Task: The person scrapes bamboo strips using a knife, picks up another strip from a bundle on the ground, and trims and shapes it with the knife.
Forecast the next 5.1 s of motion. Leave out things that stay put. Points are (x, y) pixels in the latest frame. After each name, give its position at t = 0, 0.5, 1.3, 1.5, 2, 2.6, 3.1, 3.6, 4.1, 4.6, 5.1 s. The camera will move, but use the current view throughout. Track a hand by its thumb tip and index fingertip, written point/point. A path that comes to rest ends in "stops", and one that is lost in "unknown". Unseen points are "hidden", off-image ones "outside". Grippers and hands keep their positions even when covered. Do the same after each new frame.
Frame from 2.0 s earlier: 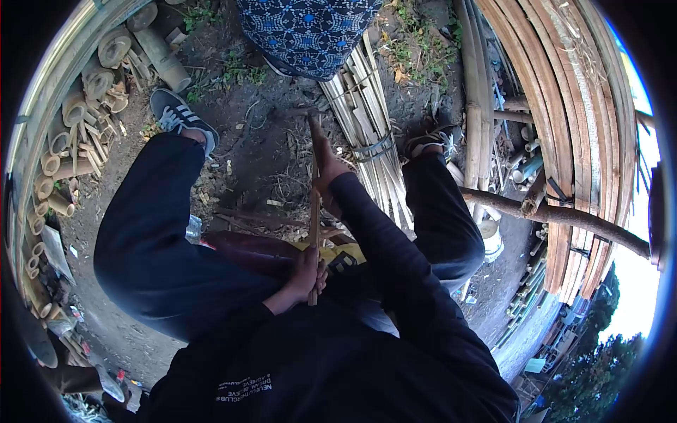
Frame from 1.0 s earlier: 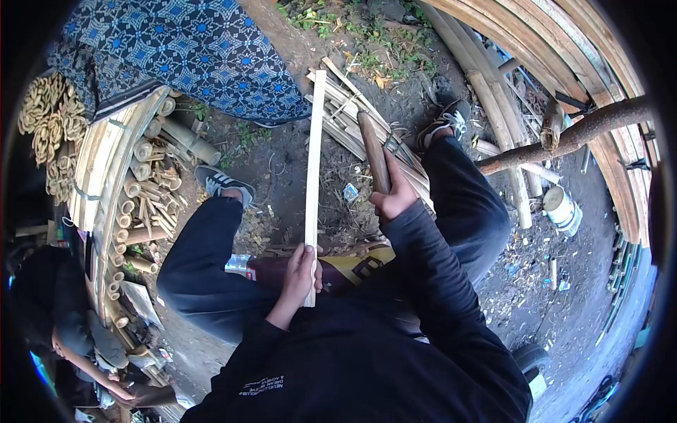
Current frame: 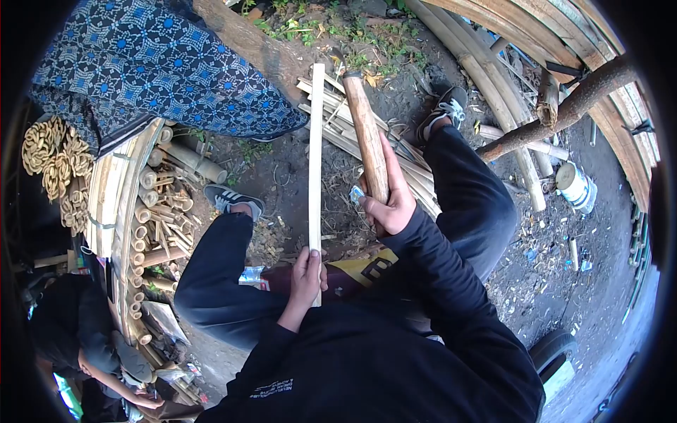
flat bamboo strip: (315, 185) (313, 183) (321, 183) (312, 185) (313, 215) (315, 231) (310, 232) (311, 234) (316, 227) stops
wooden-handled knife: (367, 137) (353, 146) (360, 140) (370, 139) (362, 158) (335, 209) (334, 226) (332, 241) (323, 252) (319, 249) (318, 245)
left hand: (314, 251)/(324, 255) (313, 251)/(323, 256) (315, 250)/(327, 254) (307, 249)/(319, 250) (317, 256)/(315, 259) (321, 258)/(318, 261) (317, 256)/(317, 262) (321, 257)/(320, 257) (325, 252)/(332, 257) (327, 252)/(337, 257) (326, 250)/(339, 256)
right hand: (369, 200)/(384, 137) (362, 212)/(365, 149) (365, 207)/(375, 143) (370, 203)/(380, 142) (359, 205)/(370, 156) (340, 245)/(347, 207) (338, 261)/(345, 224) (346, 283)/(346, 240) (340, 298)/(335, 248) (338, 294)/(327, 247) unknown

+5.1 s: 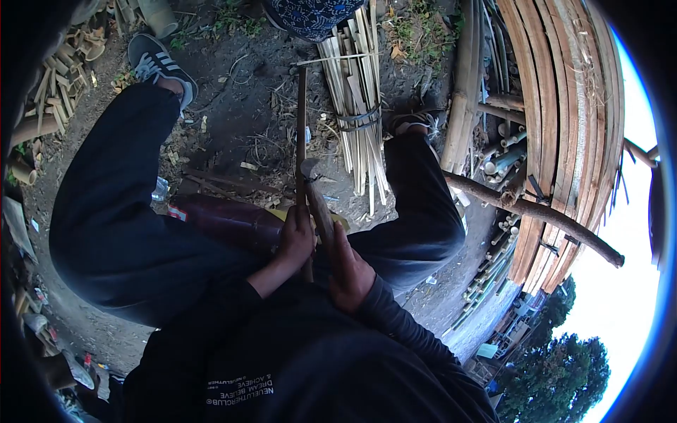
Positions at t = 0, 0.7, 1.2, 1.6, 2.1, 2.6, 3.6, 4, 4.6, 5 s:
flat bamboo strip: (300, 172) (302, 175) (301, 174) (302, 175) (300, 174) (301, 179) (288, 183) (286, 180) (288, 182) (292, 182)
wooden-handled knife: (319, 205) (318, 196) (320, 200) (313, 189) (313, 192) (310, 157) (292, 164) (297, 155) (284, 138) (293, 144)
left hand: (303, 206)/(309, 216) (307, 207)/(310, 207) (304, 208)/(311, 214) (306, 207)/(311, 215) (303, 207)/(308, 211) (306, 211)/(310, 215) (297, 210)/(300, 212) (295, 207)/(301, 217) (293, 215)/(303, 226) (302, 220)/(313, 227)

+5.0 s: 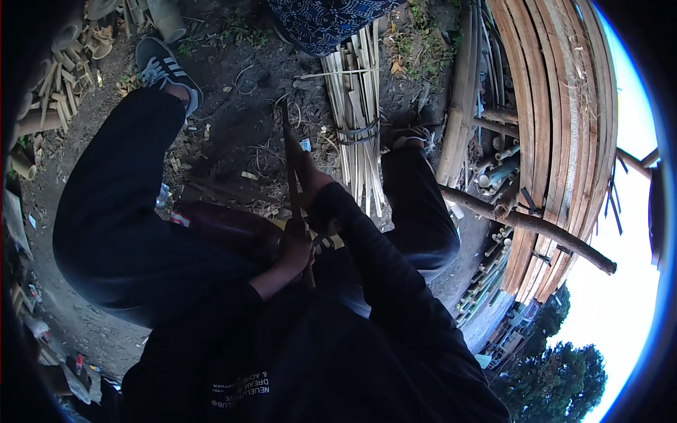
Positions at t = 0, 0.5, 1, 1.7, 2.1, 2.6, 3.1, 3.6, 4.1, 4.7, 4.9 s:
flat bamboo strip: (293, 194) (304, 187) (305, 184) (304, 178) (310, 180) (350, 106) (424, 29) (394, 65) (381, 86) (454, 173) (441, 157)
wooden-handled knife: (296, 157) (314, 144) (313, 131) (311, 114) (363, 129) (432, 157) (475, 161) (433, 153) (433, 155) (457, 179) (440, 173)
left hand: (302, 231)/(313, 237) (310, 217)/(314, 226) (310, 217)/(313, 225) (309, 222)/(311, 228) (307, 228)/(303, 232) (307, 211)/(293, 208) (341, 182)/(322, 183) (325, 202)/(309, 199) (321, 206)/(307, 194) (392, 220)/(390, 199) (501, 194)/(516, 168)
right hand: (297, 204)/(309, 153) (317, 201)/(330, 151) (313, 186)/(328, 137) (302, 151)/(315, 112) (364, 159)/(365, 131) (415, 188)/(432, 153) (443, 202)/(484, 177) (408, 185)/(436, 162) (402, 194)/(427, 170) (435, 193)/(446, 180) (412, 195)/(435, 175)

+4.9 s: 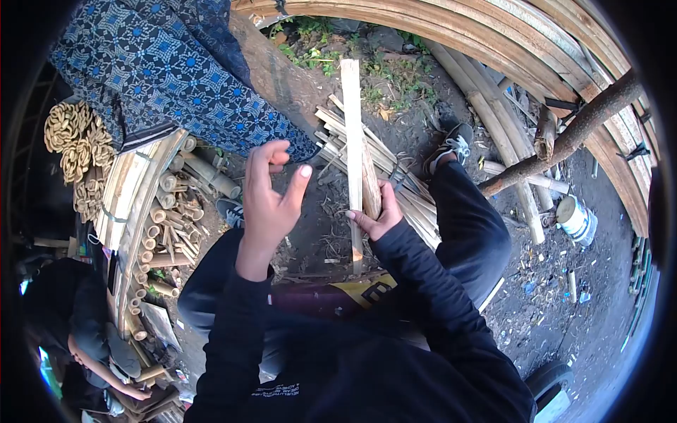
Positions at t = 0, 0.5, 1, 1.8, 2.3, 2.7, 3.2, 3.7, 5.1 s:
flat bamboo strip: (354, 169) (336, 183) (347, 178) (366, 172) (378, 165) (379, 163) (357, 159) (229, 215) (295, 255)
wooden-handled knife: (369, 180) (355, 196) (361, 192) (370, 172) (380, 177) (389, 183) (373, 170) (365, 177) (310, 261)
left hand: (311, 170)/(289, 149) (314, 111)/(311, 112) (311, 105)/(311, 107) (338, 107)/(332, 117) (387, 65)/(382, 73) (386, 78)/(383, 82) (303, 122)/(279, 86) (193, 231)/(192, 229) (304, 293)/(308, 297)
right hand: (349, 213)/(369, 184) (339, 232)/(354, 197) (343, 230)/(355, 198) (351, 221)/(366, 190) (357, 217)/(374, 185) (363, 212)/(380, 181) (355, 208)/(372, 172) (356, 217)/(368, 195) (326, 293)/(320, 257)

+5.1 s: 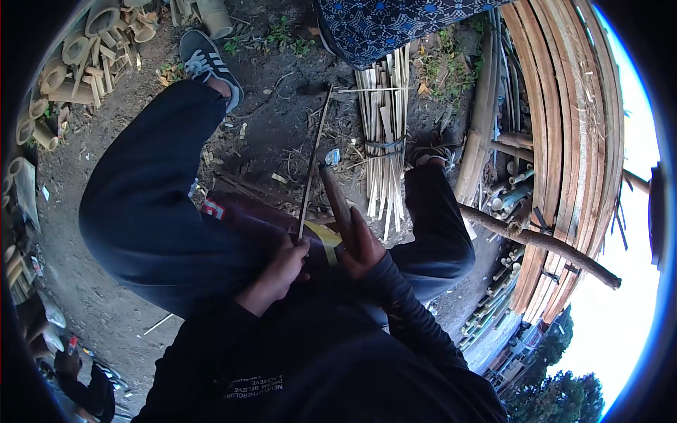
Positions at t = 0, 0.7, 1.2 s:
flat bamboo strip: (310, 180) (308, 187) (316, 192)
wooden-handled knife: (337, 203) (336, 223) (342, 227)
left hand: (307, 238)/(305, 242) (313, 243)/(310, 244) (313, 241)/(319, 248)
right hand: (345, 252)/(359, 208) (338, 271)/(358, 230) (347, 276)/(363, 234)

